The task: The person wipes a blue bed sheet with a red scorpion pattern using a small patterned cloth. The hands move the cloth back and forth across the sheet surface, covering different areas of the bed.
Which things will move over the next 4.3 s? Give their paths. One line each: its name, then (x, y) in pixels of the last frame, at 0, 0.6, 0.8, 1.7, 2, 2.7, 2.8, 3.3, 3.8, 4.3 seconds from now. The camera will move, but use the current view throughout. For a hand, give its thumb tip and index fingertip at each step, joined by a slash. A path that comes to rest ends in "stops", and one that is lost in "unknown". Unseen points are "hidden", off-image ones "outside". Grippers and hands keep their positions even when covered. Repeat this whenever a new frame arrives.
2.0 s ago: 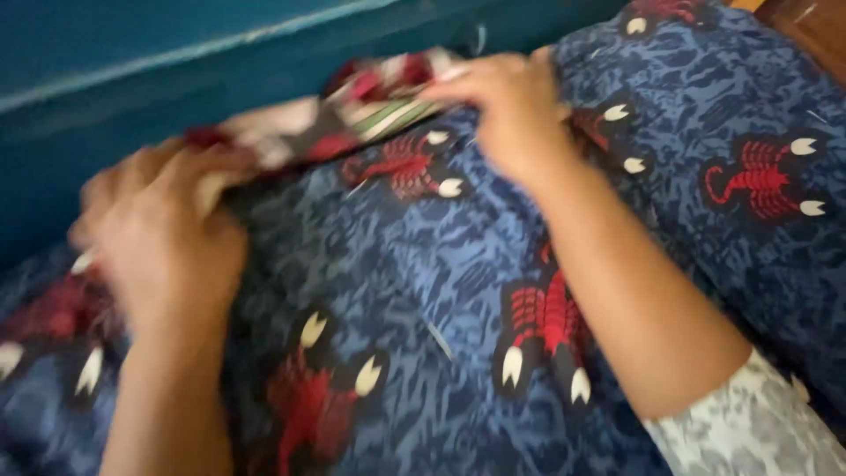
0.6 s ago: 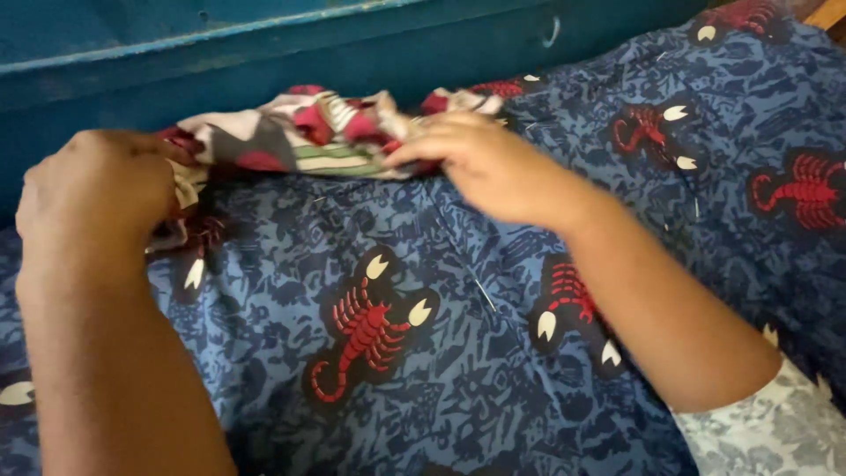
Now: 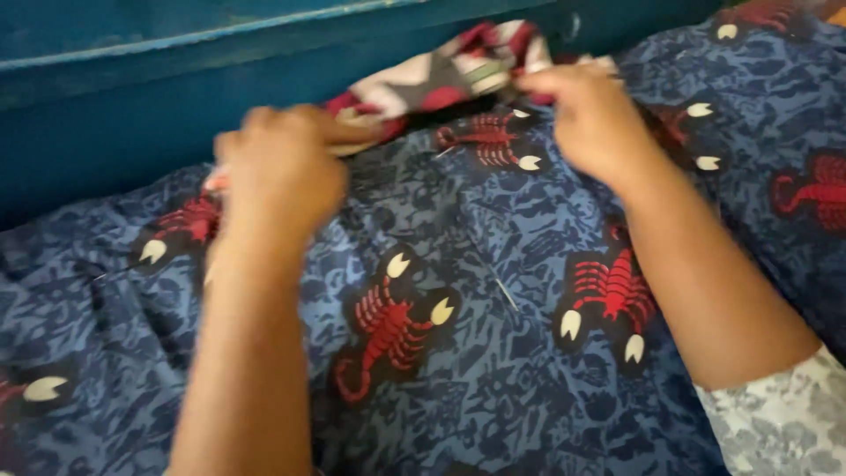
small red, white and grey patterned cloth: (420, 85) (43, 184) (133, 164) (234, 151) (26, 214) (15, 210) (51, 190) (235, 130) (221, 131) (224, 126)
left hand: (317, 152)/(325, 114) outside (7, 260)/(56, 217) (102, 250)/(145, 203) outside outside outside (164, 228)/(192, 187) (146, 205)/(150, 179) (164, 200)/(161, 175)
right hand: (569, 102)/(530, 77) (220, 209)/(163, 207) (335, 165)/(269, 153) (390, 147)/(349, 131) (262, 208)/(196, 196) (225, 237)/(172, 201) (229, 235)/(173, 199) (332, 142)/(344, 134) (301, 140)/(320, 123) (314, 142)/(329, 123)

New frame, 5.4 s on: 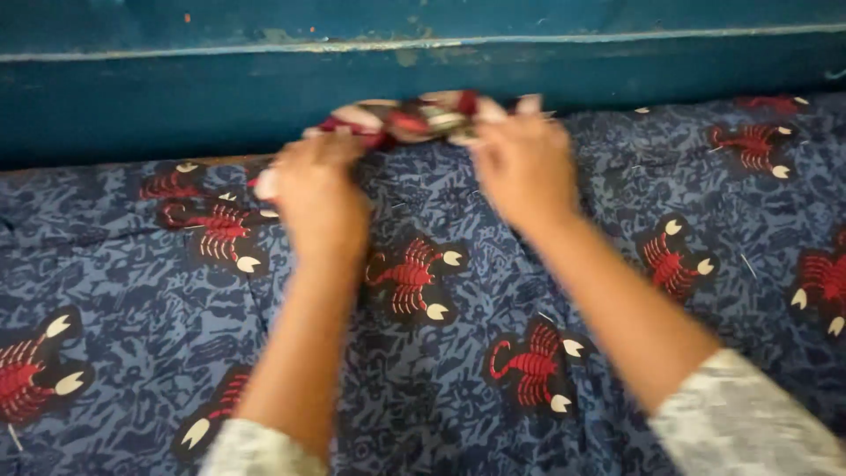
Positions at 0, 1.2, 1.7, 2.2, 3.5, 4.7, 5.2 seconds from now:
small red, white and grey patterned cloth: (403, 122) (549, 121) (252, 145) (400, 131) (728, 202) outside (754, 184)
left hand: (334, 165)/(351, 147) (502, 156)/(475, 130) (193, 160)/(185, 153) (336, 137)/(340, 131) (688, 256)/(694, 236) outside (698, 201)/(722, 165)
right hand: (472, 147)/(478, 129) (616, 147)/(619, 145) (343, 156)/(311, 122) (477, 140)/(459, 130) (780, 240)/(758, 211) outside (826, 235)/(799, 215)

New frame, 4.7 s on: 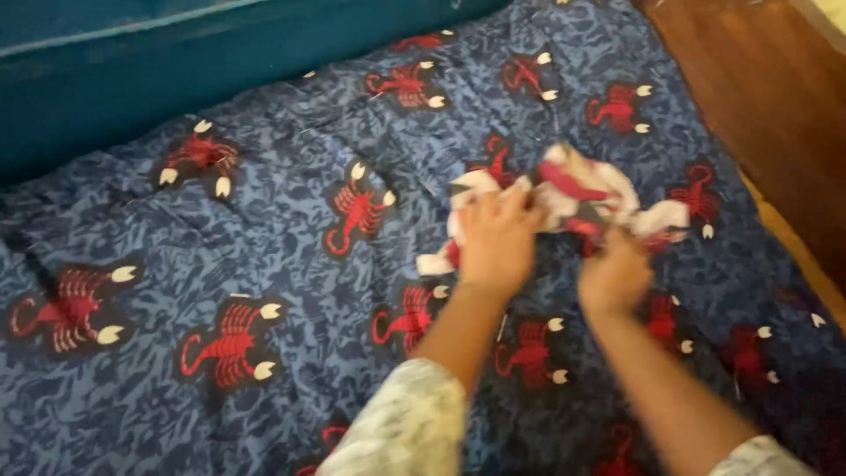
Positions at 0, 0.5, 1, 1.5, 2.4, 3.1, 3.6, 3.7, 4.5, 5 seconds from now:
small red, white and grey patterned cloth: (562, 196) (423, 117) (599, 219) (644, 274) (669, 193) (410, 196) (200, 243) (251, 249) (709, 313) (414, 218)
left hand: (527, 227)/(535, 208) (384, 145)/(386, 109) (578, 210)/(564, 200) (624, 297)/(631, 276) (651, 197)/(650, 191) (355, 212)/(377, 197) (190, 271)/(169, 243) (253, 267)/(222, 249) (680, 319)/(690, 314) (370, 226)/(384, 221)
right hand: (604, 256)/(605, 231) (493, 143)/(473, 133) (649, 256)/(630, 227) (659, 313)/(673, 277) (686, 229)/(691, 194) (427, 245)/(432, 214) (258, 293)/(239, 277) (318, 284)/(282, 278) (699, 334)/(717, 330) (431, 262)/(434, 248)

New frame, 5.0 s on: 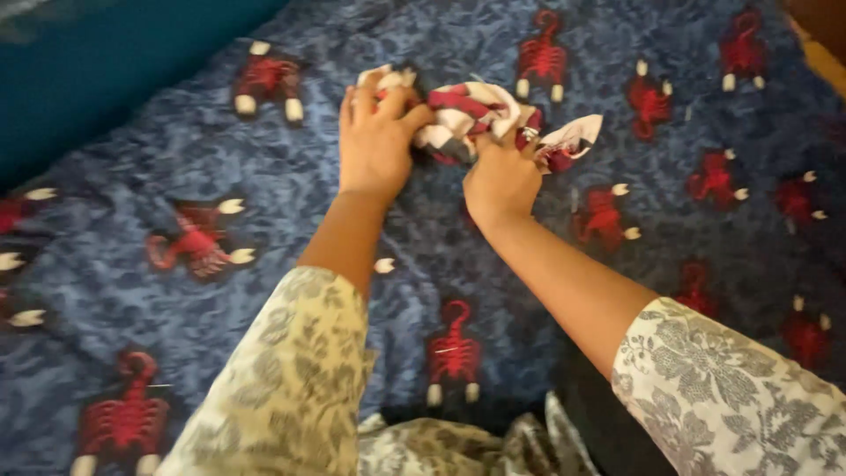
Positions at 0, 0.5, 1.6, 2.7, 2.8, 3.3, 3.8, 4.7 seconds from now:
small red, white and grey patterned cloth: (463, 116) (301, 172) outside outside outside outside outside (818, 173)
left hand: (423, 131)/(435, 125) (249, 197)/(261, 182) outside outside outside outside outside (741, 144)/(777, 128)
right hand: (482, 160)/(482, 147) (335, 192)/(337, 168) outside outside outside outside outside (828, 232)/outside

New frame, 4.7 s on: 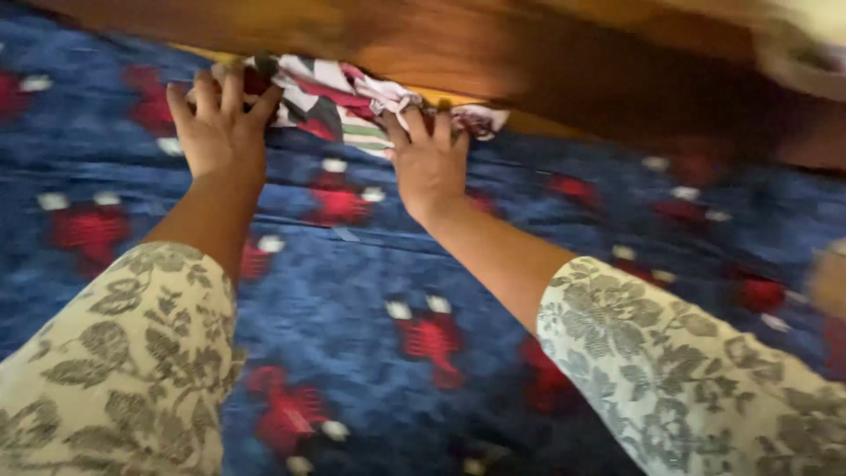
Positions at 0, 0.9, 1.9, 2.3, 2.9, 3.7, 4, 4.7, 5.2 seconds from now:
small red, white and grey patterned cloth: (337, 103) (222, 76) (677, 214) (661, 250) (227, 194) (2, 193) outside outside outside
left hand: (260, 124)/(277, 84) (164, 96)/(168, 79) (638, 256)/(635, 234) (613, 281)/(640, 260) (126, 276)/(168, 230) outside outside outside outside
right hand: (388, 153)/(389, 115) (340, 113)/(296, 85) (764, 223)/(758, 177) (711, 283)/(704, 264) (327, 219)/(310, 189) (149, 169)/(107, 157) outside outside outside

